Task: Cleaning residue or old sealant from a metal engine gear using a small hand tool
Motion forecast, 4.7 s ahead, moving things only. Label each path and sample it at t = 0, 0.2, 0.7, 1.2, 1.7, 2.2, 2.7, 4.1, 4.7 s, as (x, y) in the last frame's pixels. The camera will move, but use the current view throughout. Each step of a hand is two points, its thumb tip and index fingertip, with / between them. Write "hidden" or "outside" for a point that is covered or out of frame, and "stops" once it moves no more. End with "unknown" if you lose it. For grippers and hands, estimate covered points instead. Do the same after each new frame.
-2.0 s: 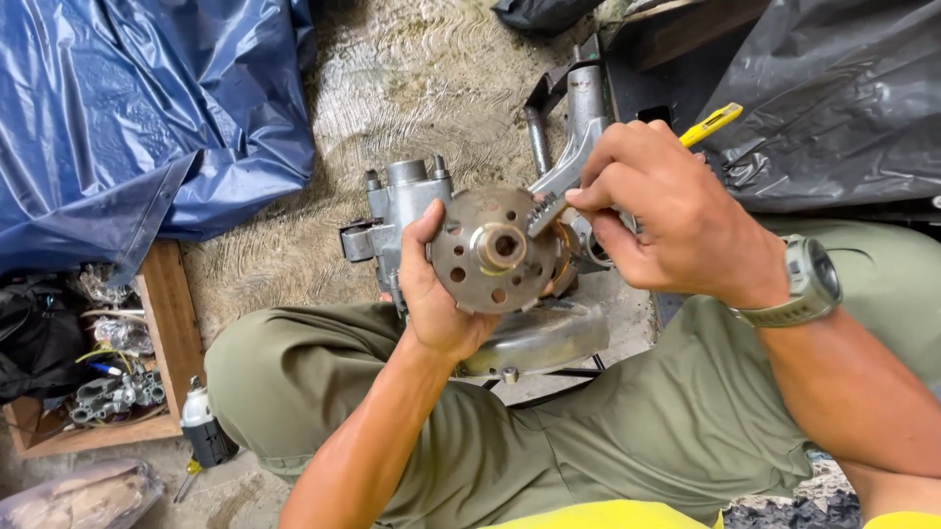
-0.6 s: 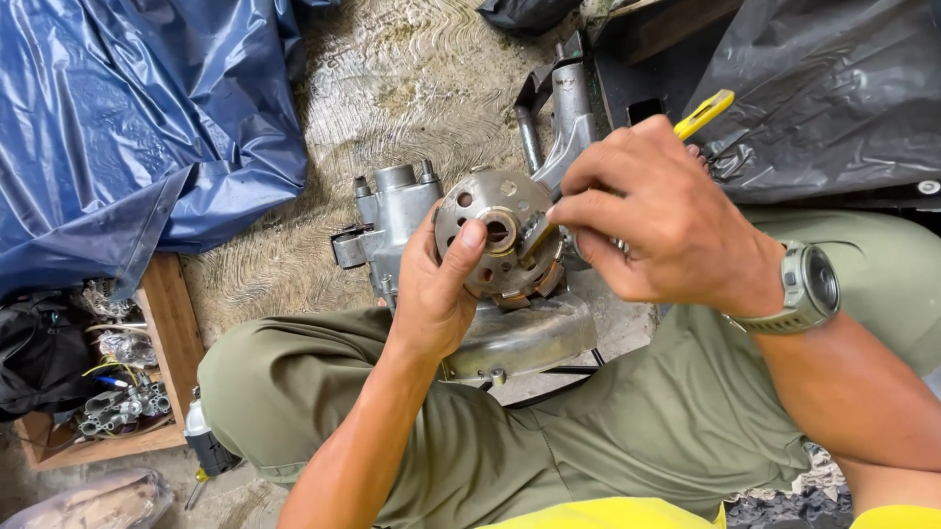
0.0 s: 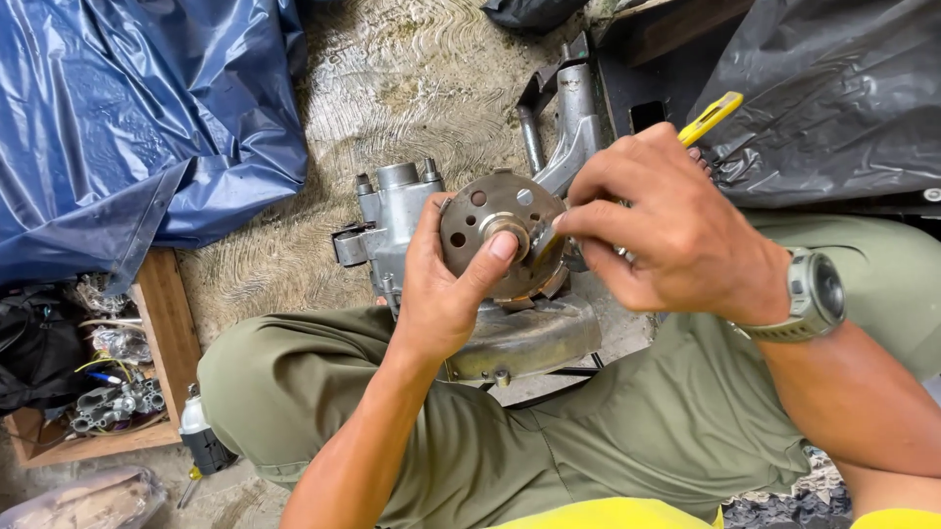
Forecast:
round perforated metal clutch plate with hub: (501, 238) (501, 238) (503, 235) (471, 207) (487, 219) (492, 218) (473, 211) (488, 215) (479, 211)
yellow utility knife: (635, 176) (627, 186) (664, 153) (592, 238) (573, 249) (579, 247) (569, 253) (589, 259) (581, 256)
left hand: (507, 245)/(487, 207) (506, 246)/(488, 209) (497, 248)/(487, 202) (485, 233)/(440, 190) (507, 243)/(457, 212) (517, 239)/(467, 214) (500, 232)/(446, 206) (517, 246)/(463, 199) (512, 235)/(457, 187)
right hand: (585, 231)/(566, 227) (580, 240)/(561, 236) (620, 178)/(615, 161) (557, 226)/(553, 212) (536, 227)/(545, 224) (539, 216)/(553, 233) (530, 221)/(544, 243) (549, 232)/(559, 225) (534, 226)/(550, 237)

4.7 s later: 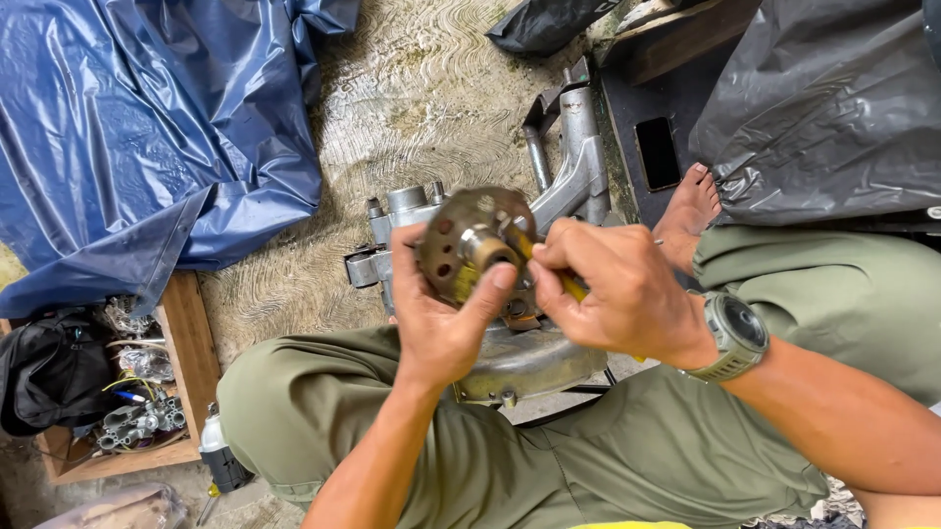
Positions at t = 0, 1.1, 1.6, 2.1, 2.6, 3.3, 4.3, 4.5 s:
round perforated metal clutch plate with hub: (479, 247) (487, 258) (499, 263) (497, 267) (508, 283) (501, 284) (518, 295) (510, 293)
yellow utility knife: (579, 291) (583, 291) (584, 281) (599, 266) (601, 267) (602, 256) (593, 271) (599, 264)
left hand: (512, 270)/(458, 224) (516, 279)/(472, 236) (533, 287)/(493, 241) (520, 289)/(482, 238) (535, 306)/(506, 255) (524, 309)/(494, 259) (545, 326)/(513, 265) (531, 324)/(502, 269)
right hand: (533, 261)/(548, 272) (537, 256)/(556, 278) (544, 256)/(565, 275) (563, 257)/(568, 247) (558, 259)/(563, 250) (569, 254)/(563, 246) (552, 268)/(559, 272) (563, 265)/(568, 263)

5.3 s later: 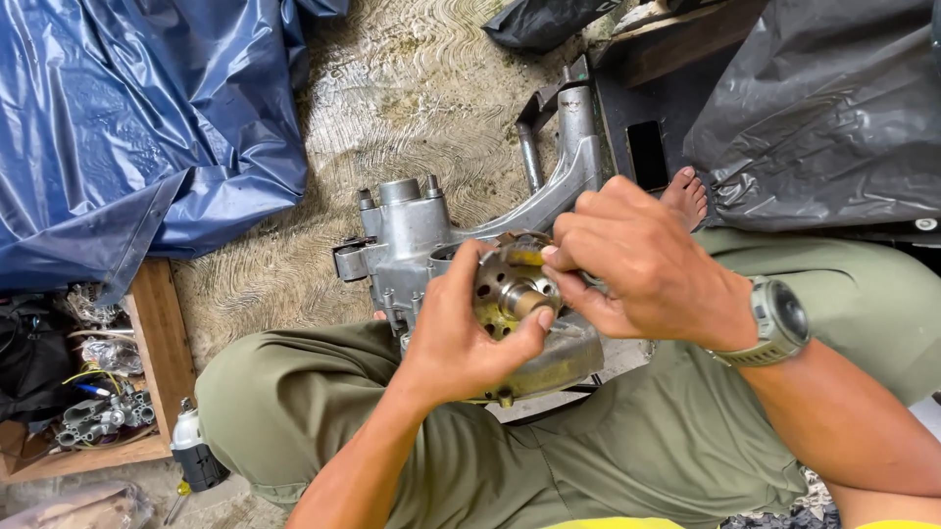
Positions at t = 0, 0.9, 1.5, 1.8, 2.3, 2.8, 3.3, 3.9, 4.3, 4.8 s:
round perforated metal clutch plate with hub: (516, 289) (520, 291) (518, 291) (513, 288) (511, 289) (504, 284) (498, 283) (507, 290) (518, 295) (508, 293)
left hand: (540, 318)/(516, 265) (542, 325)/(515, 262) (541, 328)/(516, 266) (539, 325)/(508, 265) (538, 324)/(507, 268) (526, 316)/(496, 261) (521, 314)/(486, 262) (531, 328)/(499, 271) (543, 337)/(519, 272) (533, 334)/(502, 273)

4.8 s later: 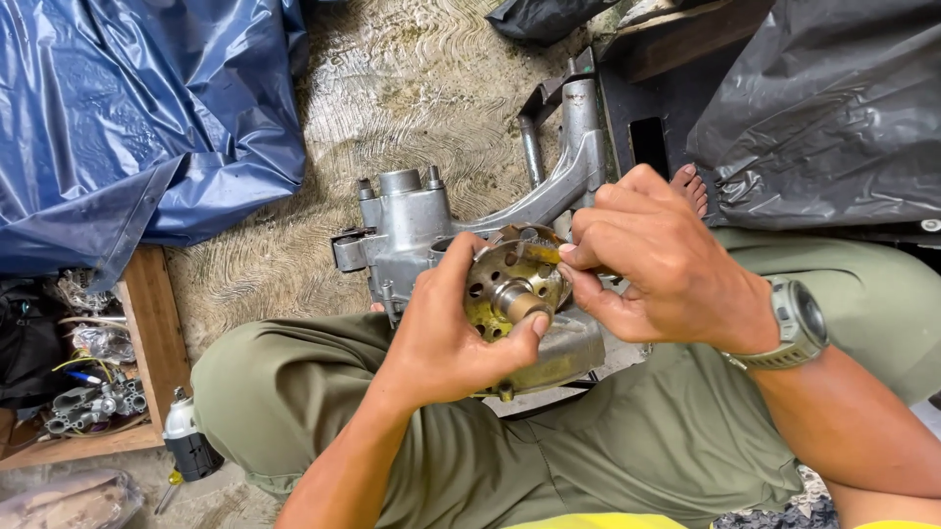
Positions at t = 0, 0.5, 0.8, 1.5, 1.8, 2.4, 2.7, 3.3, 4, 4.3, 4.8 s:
round perforated metal clutch plate with hub: (512, 287) (511, 270) (500, 264) (494, 260) (481, 250) (483, 249) (483, 250) (481, 251) (498, 260) (495, 262) (490, 254)
yellow utility knife: (615, 269) (668, 215) (636, 251) (604, 270) (597, 275) (599, 276) (599, 274) (594, 279) stops
left hand: (536, 328)/(506, 267) (523, 301)/(498, 248) (512, 288)/(481, 237) (514, 287)/(476, 236) (499, 274)/(458, 231) (503, 275)/(453, 232) (505, 279)/(455, 232) (504, 276)/(450, 233) (522, 287)/(468, 240) (525, 289)/(473, 244) (519, 284)/(464, 240)
right hand: (572, 264)/(580, 267) (626, 219)/(642, 204) (597, 240)/(608, 225) (565, 248)/(575, 254) (566, 255)/(571, 259) (567, 242)/(582, 263) (566, 240)/(581, 261) (559, 244)/(574, 265) (559, 247)/(573, 256) stops

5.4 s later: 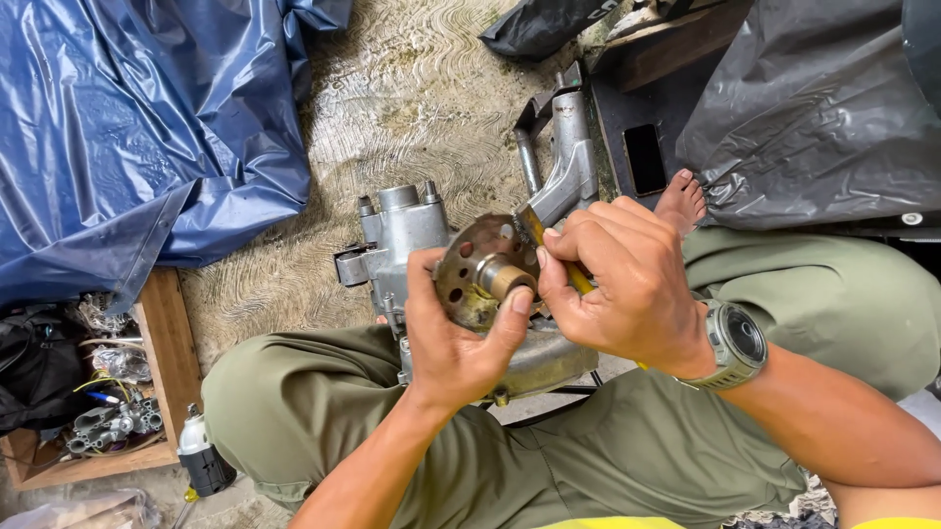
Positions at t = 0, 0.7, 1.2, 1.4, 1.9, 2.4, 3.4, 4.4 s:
round perforated metal clutch plate with hub: (491, 272) (493, 267) (474, 244) (472, 243) (471, 253) stops
yellow utility knife: (584, 285) (605, 256) (626, 245) (606, 265) (614, 203) (594, 214) stops
left hand: (517, 294)/(465, 253) (525, 297)/(471, 253) (485, 272)/(441, 235) (479, 265)/(437, 231) (483, 259)/(446, 232) stops
right hand: (547, 252)/(557, 257) (577, 215)/(585, 208) (600, 209)/(619, 192) (573, 239)/(583, 227) (569, 239)/(556, 232) (570, 261)/(535, 262) (568, 254)/(541, 263) (565, 249)/(535, 261)

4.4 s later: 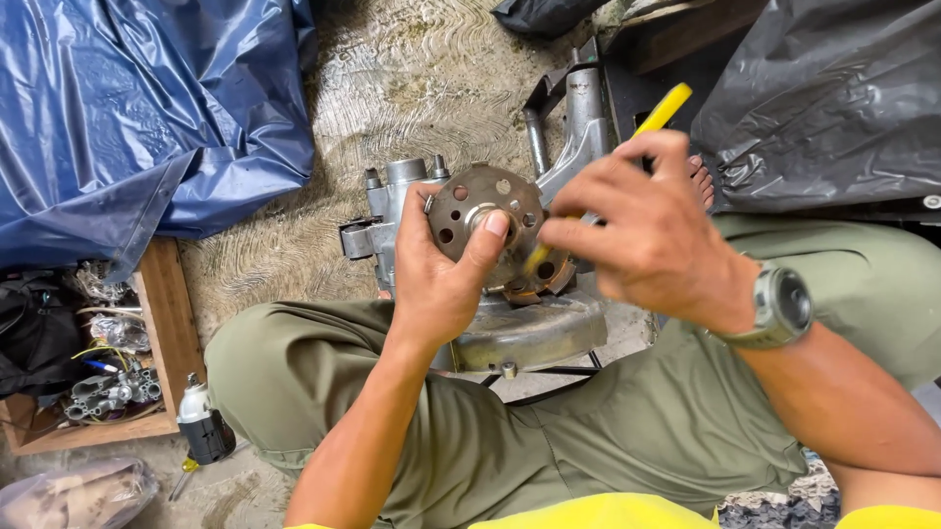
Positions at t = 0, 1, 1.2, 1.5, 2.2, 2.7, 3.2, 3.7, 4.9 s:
round perforated metal clutch plate with hub: (487, 226) (480, 212) (480, 210) (479, 207) (477, 206) (477, 203) (482, 207) (494, 210) (499, 213)
yellow utility knife: (607, 179) (598, 195) (613, 183) (611, 190) (589, 210) (610, 190) (607, 189) (600, 194) (632, 164)
left hand: (498, 224)/(462, 200) (489, 214)/(455, 193) (490, 216)/(455, 194) (485, 213)/(452, 191) (483, 213)/(450, 191) (483, 212)/(452, 193) (483, 212)/(456, 194) (480, 209)/(474, 202) (466, 216)/(474, 204)
right hand: (579, 221)/(549, 232) (569, 237)/(535, 240) (585, 230)/(547, 227) (573, 234)/(542, 230) (549, 249)/(523, 248) (572, 232)/(543, 230) (574, 230)/(540, 228) (562, 231)/(532, 233) (571, 204)/(555, 208)

